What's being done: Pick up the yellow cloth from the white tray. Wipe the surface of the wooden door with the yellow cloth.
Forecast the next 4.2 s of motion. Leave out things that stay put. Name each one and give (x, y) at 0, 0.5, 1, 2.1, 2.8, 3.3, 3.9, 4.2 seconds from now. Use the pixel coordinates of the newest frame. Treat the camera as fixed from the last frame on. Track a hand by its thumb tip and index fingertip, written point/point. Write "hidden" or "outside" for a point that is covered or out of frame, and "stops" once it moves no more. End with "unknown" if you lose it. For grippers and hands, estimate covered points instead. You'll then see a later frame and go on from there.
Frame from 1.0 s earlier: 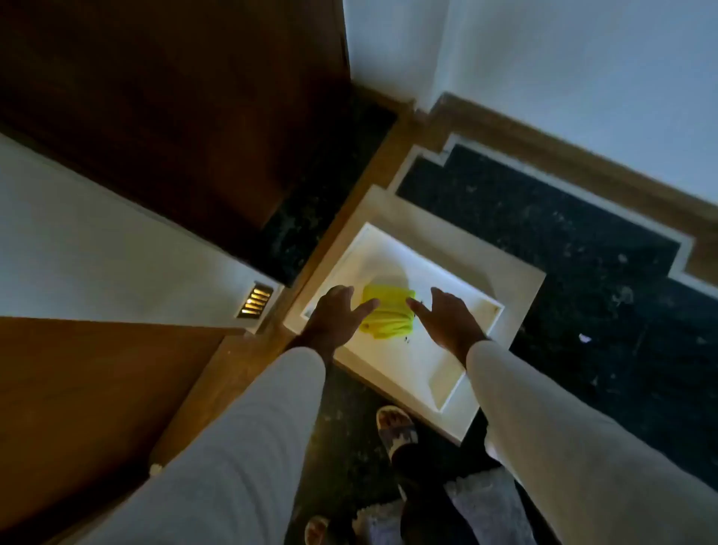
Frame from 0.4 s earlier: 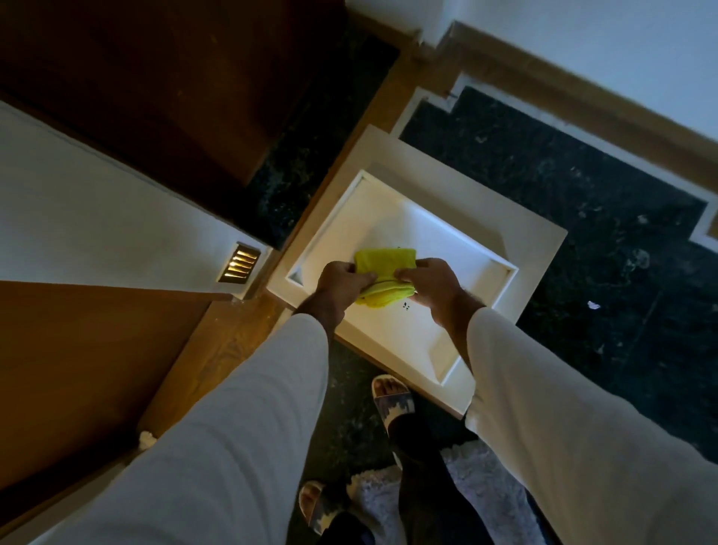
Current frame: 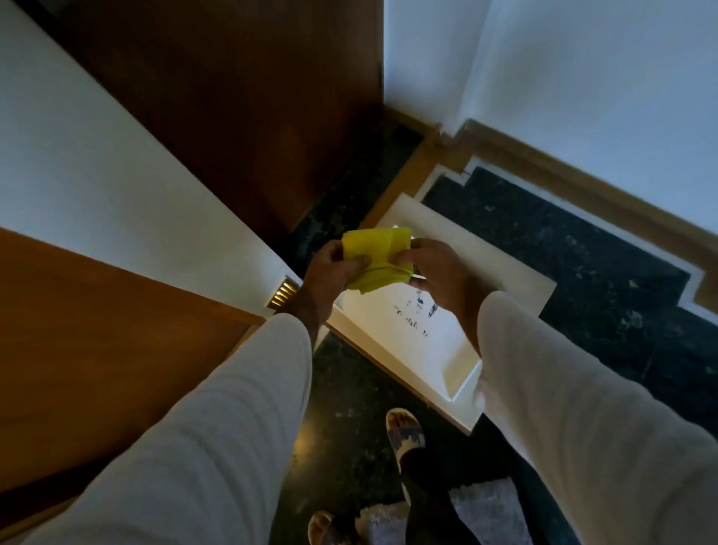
folded yellow cloth: (377, 258) outside hidden hidden hidden hidden hidden hidden
left hand: (368, 261)/(357, 248) outside unknown
right hand: (395, 258)/(392, 251) outside unknown

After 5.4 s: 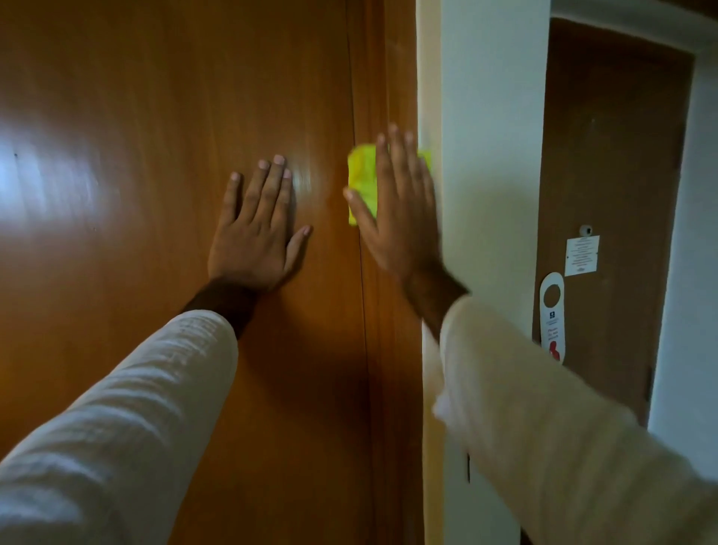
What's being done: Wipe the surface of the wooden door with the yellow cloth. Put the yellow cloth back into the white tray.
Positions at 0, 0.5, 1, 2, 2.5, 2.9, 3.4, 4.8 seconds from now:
folded yellow cloth: (374, 181) (375, 258) (380, 374) (381, 366) (375, 236) (374, 231) (377, 231) outside
left hand: (309, 222)/(283, 165) (308, 223)/(282, 166) (307, 223)/(281, 166) (308, 223)/(281, 166) (307, 224)/(281, 167) (312, 211)/(291, 172) (361, 219)/(358, 234) outside
right hand: (350, 187)/(384, 138) (355, 270)/(387, 221) (368, 386)/(387, 343) (369, 380)/(390, 337) (351, 245)/(386, 194) (341, 254)/(387, 188) (329, 267)/(390, 184) outside

